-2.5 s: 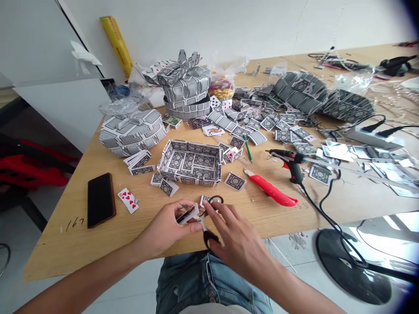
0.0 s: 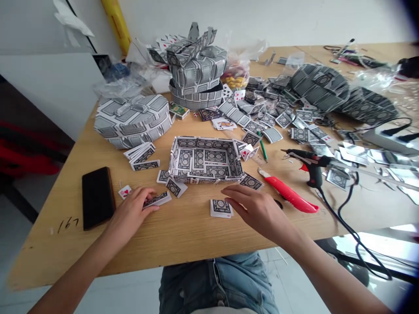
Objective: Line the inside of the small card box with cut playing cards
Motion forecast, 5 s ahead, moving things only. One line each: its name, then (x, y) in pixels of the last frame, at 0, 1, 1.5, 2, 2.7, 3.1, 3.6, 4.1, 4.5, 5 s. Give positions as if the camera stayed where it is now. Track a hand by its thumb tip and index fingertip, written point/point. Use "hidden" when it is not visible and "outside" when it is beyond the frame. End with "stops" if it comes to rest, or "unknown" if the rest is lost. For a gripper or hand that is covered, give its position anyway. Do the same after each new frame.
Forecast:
green pencil: (263, 150) (263, 150) (263, 150) (263, 150) (263, 150) (263, 150) (263, 150) (264, 150) (329, 193) (299, 193)
narrow cut playing card strip: (157, 200) (218, 170) (222, 171) (220, 174) (220, 174) (220, 175) (215, 175) (216, 175) (216, 175) (212, 173)
left hand: (156, 203)/(156, 195) (209, 176)/(214, 160) (211, 174)/(217, 171) (213, 178)/(218, 173) (216, 178)/(220, 174) (218, 178)/(219, 175) (216, 178)/(217, 175) (217, 178)/(216, 175) (216, 178)/(217, 175) (211, 176)/(212, 173)
right hand: (229, 199)/(220, 194) (235, 174)/(225, 166) (234, 174)/(226, 168) (233, 176)/(225, 172) (232, 177)/(226, 172) (232, 177)/(225, 172) (295, 168)/(288, 163) (268, 157)/(268, 159) (274, 173)/(280, 175) (255, 176)/(259, 178)

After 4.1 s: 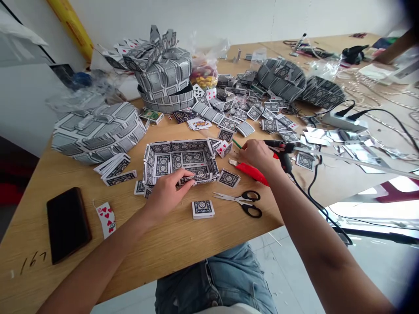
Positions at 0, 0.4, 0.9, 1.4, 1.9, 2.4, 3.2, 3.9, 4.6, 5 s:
green pencil: (238, 145) (285, 180) (262, 184) (260, 185) (254, 188) (221, 213) stops
left hand: (192, 181)/(192, 177) (192, 181)/(193, 178) (186, 179)/(187, 176) (184, 180)/(184, 176) (183, 181)/(184, 178) (183, 181)/(187, 177) (183, 181)/(187, 177) (184, 182)/(192, 176) stops
right hand: (242, 151)/(244, 153) (242, 168)/(247, 169) (225, 173)/(229, 175) (223, 175)/(228, 176) (217, 179)/(221, 178) (200, 192)/(203, 197) stops

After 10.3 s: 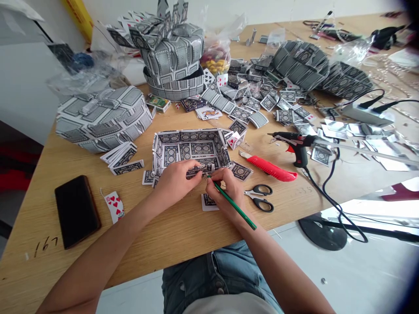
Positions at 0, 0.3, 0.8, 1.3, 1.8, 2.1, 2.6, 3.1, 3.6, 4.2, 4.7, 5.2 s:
black-handled scissors: (253, 196) (253, 196) (253, 196) (252, 195) (257, 198) (237, 223) (223, 215) (222, 214) (221, 214) (222, 213) (223, 210) (219, 208)
green pencil: (232, 204) (232, 202) (246, 206) (236, 145) stops
left hand: (199, 172)/(201, 169) (199, 171)/(201, 169) (199, 168)/(198, 165) (202, 171)/(200, 178) (205, 175)/(198, 185) (204, 172)/(197, 185) (207, 177)/(199, 186) (207, 178)/(200, 188) (207, 178)/(200, 188) (208, 179)/(202, 187) (207, 179)/(201, 186) (206, 172)/(201, 182)
right hand: (210, 181)/(213, 185) (210, 181)/(213, 185) (228, 178)/(225, 179) (258, 198)/(252, 188) (265, 209)/(256, 198) (248, 243)/(234, 217) (223, 241)/(207, 206) (222, 236)/(205, 205) (220, 237)/(203, 205) (219, 227)/(207, 219) (213, 221)/(203, 205) (212, 220)/(201, 200)

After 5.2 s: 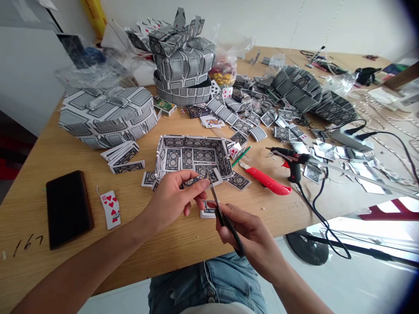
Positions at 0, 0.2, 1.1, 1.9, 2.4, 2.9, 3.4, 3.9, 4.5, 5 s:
black-handled scissors: (222, 216) (222, 216) (221, 213) (220, 211) (221, 211) (230, 213) (238, 187) (231, 173) (226, 168) (223, 162)
narrow cut playing card strip: (202, 179) (202, 179) (201, 179) (200, 178) (200, 177) (198, 175) (204, 190) (200, 192) (198, 182) (199, 179)
left hand: (214, 180)/(207, 189) (213, 180)/(206, 189) (212, 180)/(204, 188) (210, 178)/(203, 187) (211, 179)/(204, 190) (207, 174)/(199, 184) (214, 186)/(204, 194) (215, 186)/(203, 196) (212, 191)/(213, 175) (208, 179)/(209, 179)
right hand: (217, 228)/(205, 207) (214, 228)/(204, 206) (216, 223)/(203, 206) (213, 220)/(203, 204) (215, 220)/(204, 203) (227, 228)/(215, 206) (231, 192)/(230, 175) (220, 184)/(224, 168) (216, 182)/(221, 164) (213, 175)/(216, 163)

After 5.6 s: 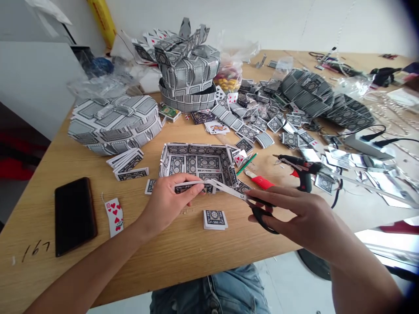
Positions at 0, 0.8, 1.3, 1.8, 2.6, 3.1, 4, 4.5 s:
black-handled scissors: (249, 201) (246, 204) (238, 209) (235, 207) (229, 206) (229, 203) stops
left hand: (205, 186)/(203, 185) (210, 190)/(205, 189) (213, 193)/(207, 195) (213, 193)/(209, 194) (215, 196)/(210, 197) (213, 196)/(211, 196) stops
right hand: (255, 214)/(244, 194) (255, 211)/(239, 194) (243, 215)/(225, 195) (238, 214)/(223, 196) (231, 226)/(221, 196) (227, 223)/(225, 197) (229, 220)/(228, 199) (227, 226)/(226, 202)

